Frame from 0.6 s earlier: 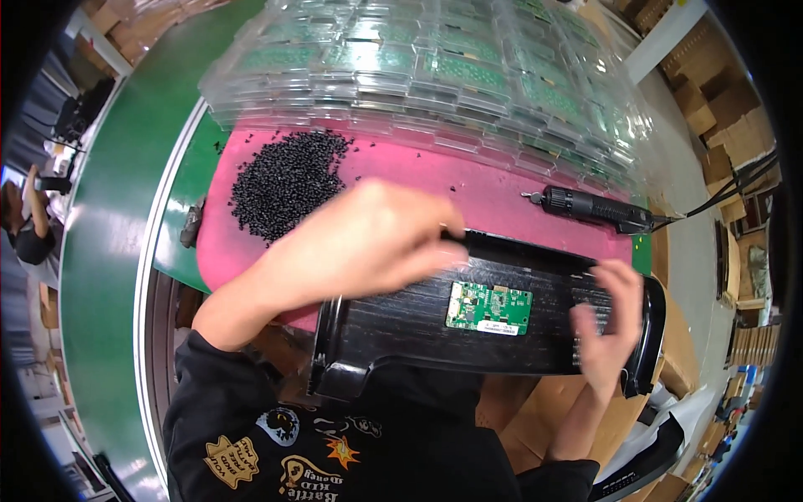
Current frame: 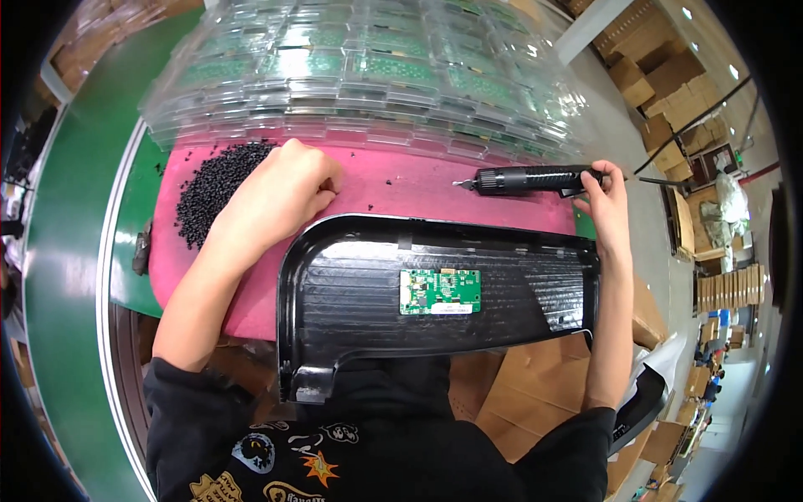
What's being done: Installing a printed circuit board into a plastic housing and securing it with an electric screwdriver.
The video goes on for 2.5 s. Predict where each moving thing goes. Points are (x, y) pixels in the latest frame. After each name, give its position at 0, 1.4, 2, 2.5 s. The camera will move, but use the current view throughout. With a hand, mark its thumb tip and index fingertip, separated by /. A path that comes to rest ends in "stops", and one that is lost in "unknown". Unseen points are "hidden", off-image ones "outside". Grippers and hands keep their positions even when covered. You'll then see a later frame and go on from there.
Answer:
black electric screwdriver: (533, 181) (591, 353) stops
small black screw: hidden (424, 266) (424, 279) (422, 287)
left hand: (324, 196)/(328, 184) (405, 277)/(409, 257) (405, 289)/(409, 274) (406, 288)/(415, 273)
right hand: (586, 171)/(595, 163) (677, 466)/(703, 351) (680, 456)/(691, 339) (678, 455)/(687, 350)

